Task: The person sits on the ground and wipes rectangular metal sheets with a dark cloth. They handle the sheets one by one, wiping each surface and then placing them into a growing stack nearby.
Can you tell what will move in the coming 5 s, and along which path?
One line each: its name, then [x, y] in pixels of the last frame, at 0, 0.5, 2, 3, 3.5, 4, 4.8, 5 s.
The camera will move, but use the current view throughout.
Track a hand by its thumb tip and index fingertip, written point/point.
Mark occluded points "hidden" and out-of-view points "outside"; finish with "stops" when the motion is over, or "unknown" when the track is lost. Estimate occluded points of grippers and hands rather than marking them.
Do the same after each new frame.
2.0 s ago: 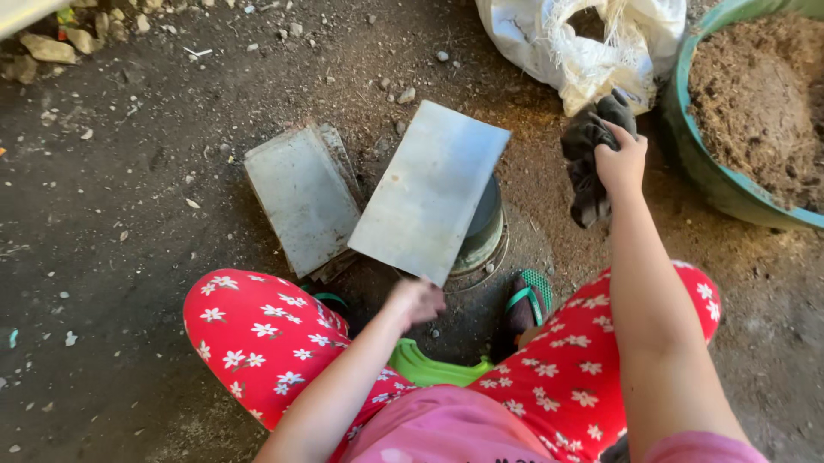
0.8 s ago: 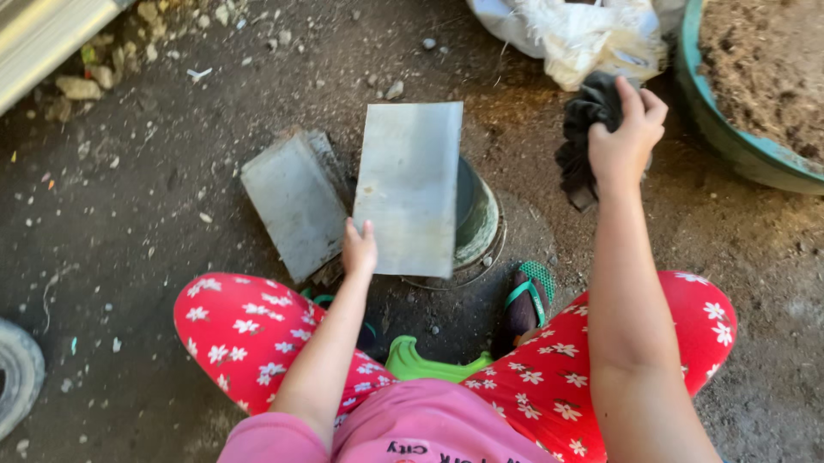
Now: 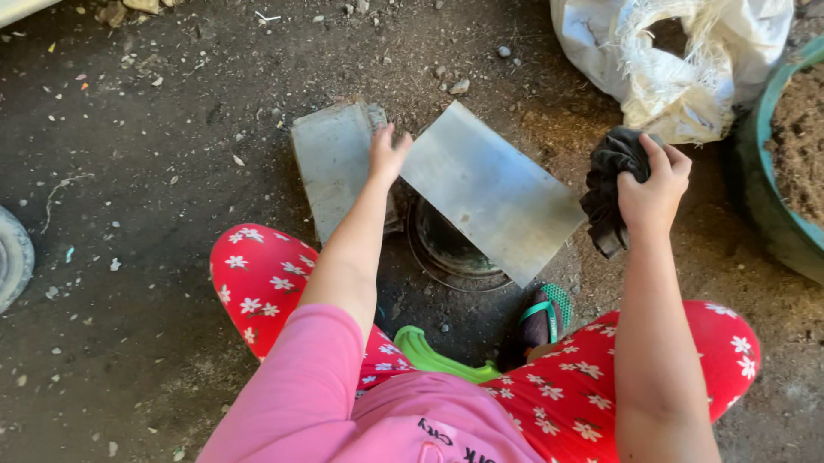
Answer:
dark cloth: [613, 186] [459, 179] [623, 228] [581, 196] [507, 84] [531, 167] [525, 195] [525, 195]
rectangular metal sheet: [489, 193] [490, 205] [481, 187] [473, 136] [481, 131] [419, 118] outside outside
left hand: [405, 134]/[389, 115] [404, 197]/[393, 203] [408, 184]/[411, 194] [392, 160]/[391, 159] [404, 154]/[403, 150] [365, 174]/[361, 170] [507, 173]/[517, 169] [449, 155]/[458, 148]
right hand: [629, 173]/[643, 139] [417, 211]/[411, 181] [627, 206]/[634, 184] [590, 182]/[607, 171] [542, 110]/[537, 68] [546, 180]/[561, 152] outside outside

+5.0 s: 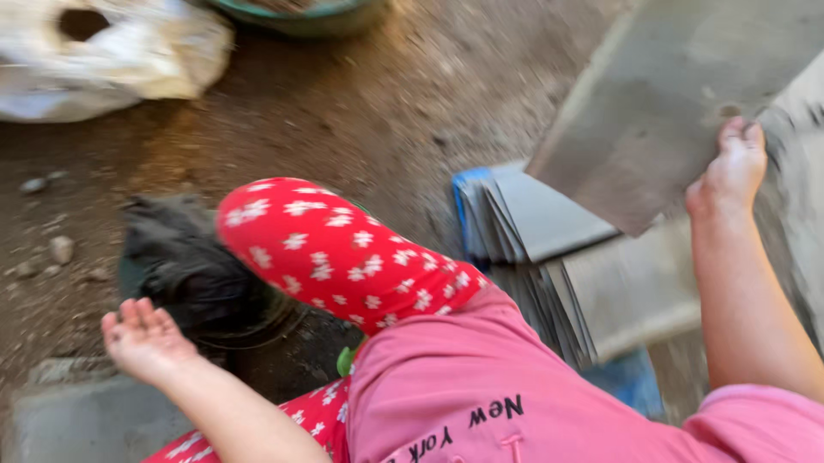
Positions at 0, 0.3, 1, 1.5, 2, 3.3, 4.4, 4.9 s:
dark cloth: [187, 264] [187, 264] [187, 264] [173, 224] [182, 224] [171, 202] [181, 169] [101, 280]
rectangular metal sheet: [689, 90] [689, 267] hidden hidden hidden hidden hidden hidden
rectangular metal sheet: [97, 422] [97, 422] [97, 422] [97, 422] [81, 423] [5, 389] [201, 272] [204, 260]
left hand: [111, 328]/[107, 313] [130, 321]/[126, 308] [169, 384]/[177, 374] [185, 434]/[189, 433] [152, 453]/[164, 448] outside [128, 354]/[145, 349] [127, 353]/[138, 360]
right hand: [731, 122]/[729, 107] [732, 284]/[726, 284] [461, 84]/[447, 70] [171, 284]/[141, 257] [181, 280]/[151, 259] [193, 229]/[162, 209] [198, 195]/[172, 182] [118, 284]/[78, 297]

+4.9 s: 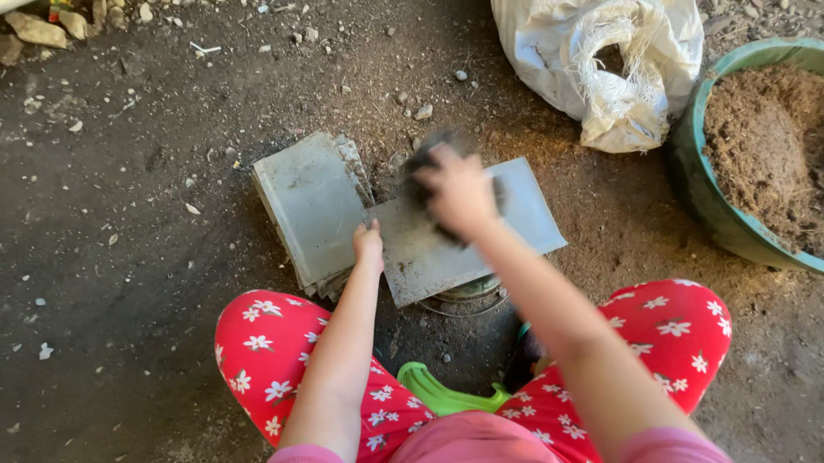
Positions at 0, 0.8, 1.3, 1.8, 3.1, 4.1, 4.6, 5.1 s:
dark cloth: [444, 186] [550, 152] [555, 209] [643, 196] [614, 193] [638, 200] [457, 223] [638, 201]
rectangular metal sheet: [463, 231] [466, 235] [449, 230] [461, 219] [468, 224] [488, 239] [459, 220] [463, 219]
left hand: [374, 211]/[365, 215] [377, 213]/[374, 219] [369, 227]/[362, 227] [451, 305]/[462, 310] [411, 223]/[381, 203] [399, 255]/[396, 263] [377, 252]/[375, 262] [383, 251]/[380, 262]
right hand: [448, 202]/[429, 181] [547, 164]/[541, 149] [546, 237]/[541, 218] [676, 181]/[677, 155] [642, 186]/[639, 153] [622, 173]/[614, 158] [452, 252]/[439, 238] [618, 190]/[610, 169]

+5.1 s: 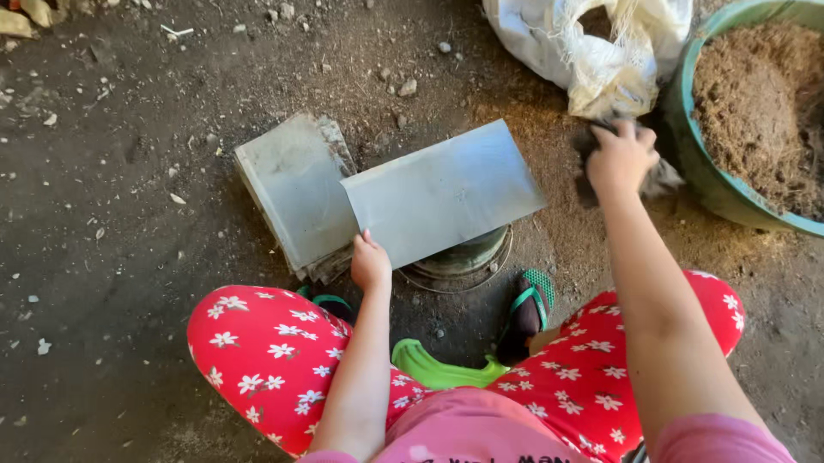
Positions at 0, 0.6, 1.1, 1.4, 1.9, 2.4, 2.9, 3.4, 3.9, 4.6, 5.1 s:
dark cloth: [618, 165] [480, 154] [601, 136] [487, 62] [599, 165] [564, 219] [566, 166] [607, 180] [457, 172] [556, 169] [494, 173]
rectangular metal sheet: [444, 193] [443, 207] [442, 182] [449, 138] [436, 149] [463, 194] [455, 216] [463, 197] [462, 198] [461, 209] [454, 206]
left hand: [366, 230]/[365, 241] [369, 236]/[367, 247] [352, 176]/[352, 175] [351, 133]/[350, 123] [328, 151]/[329, 145] [347, 200]/[349, 196] [345, 235]/[357, 232] [367, 218]/[369, 204] [378, 196]/[379, 201] [382, 233]/[376, 230] [384, 235]/[380, 235]
right hand: [596, 154]/[587, 134] [464, 168]/[452, 151] [623, 116]/[615, 86] [509, 77]/[489, 35] [599, 147]/[594, 127] [589, 184]/[574, 179] [587, 169]/[585, 147] [632, 171]/[639, 141] [480, 162]/[460, 144] [553, 171]/[547, 156] [480, 195]/[471, 184]

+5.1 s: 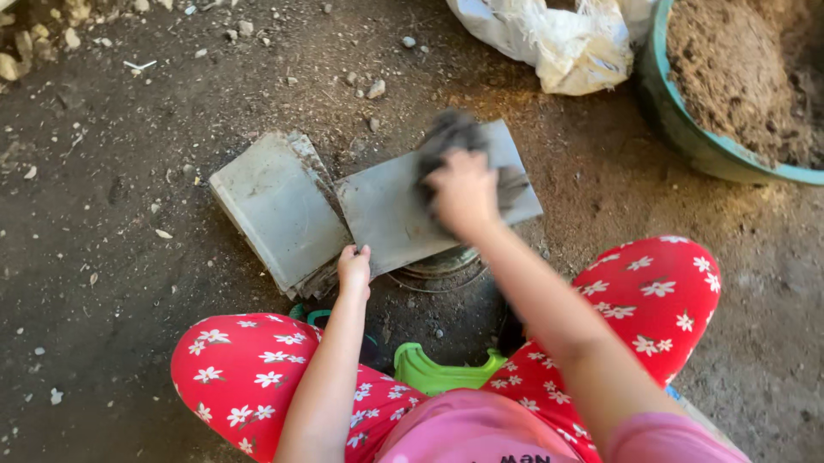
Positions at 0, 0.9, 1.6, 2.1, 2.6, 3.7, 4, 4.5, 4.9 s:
dark cloth: [461, 167] [480, 122] [614, 153] [554, 99] [640, 137] [587, 134] [434, 199] [537, 158] [469, 136]
rectangular metal sheet: [435, 202] [444, 197] [447, 198] [429, 187] [429, 187] [433, 195] [439, 199] [425, 202] [423, 215]
left hand: [367, 242]/[364, 242] [368, 221]/[356, 223] [366, 212]/[354, 211] [498, 119]/[519, 139] [498, 130]/[498, 147] [333, 203]/[334, 205] [370, 232]/[371, 234] [364, 235]/[358, 238] [347, 225]/[336, 228]
right hand: [450, 191]/[440, 181] [479, 172]/[460, 142] [586, 136]/[582, 118] [590, 104]/[586, 78] [651, 121]/[648, 97] [617, 118]/[606, 90] [441, 202]/[423, 185] [528, 168]/[523, 152] [475, 157]/[458, 149]

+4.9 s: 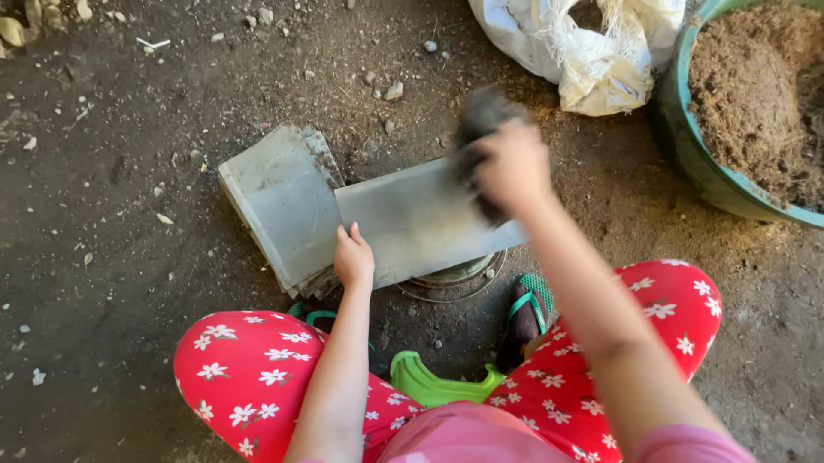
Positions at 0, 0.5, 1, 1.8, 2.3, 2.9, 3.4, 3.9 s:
dark cloth: [487, 148] [524, 162] [580, 110] [579, 151] [574, 48] [442, 222] stops
rectangular metal sheet: [431, 221] [426, 225] [440, 181] [387, 151] [405, 114] [400, 87] [396, 50] outside
left hand: [355, 225]/[343, 227] [354, 232]/[338, 234] [355, 196]/[352, 194] [305, 199]/[306, 215] [323, 207]/[324, 209] [345, 195]/[347, 183] [344, 193]/[341, 180] [434, 198]/[434, 179]
right hand: [493, 170]/[476, 161] [494, 155]/[494, 146] [599, 84]/[595, 67] [599, 107]/[592, 93] [614, 50]/[623, 20] [458, 195]/[455, 193] [450, 202]/[466, 155] outside

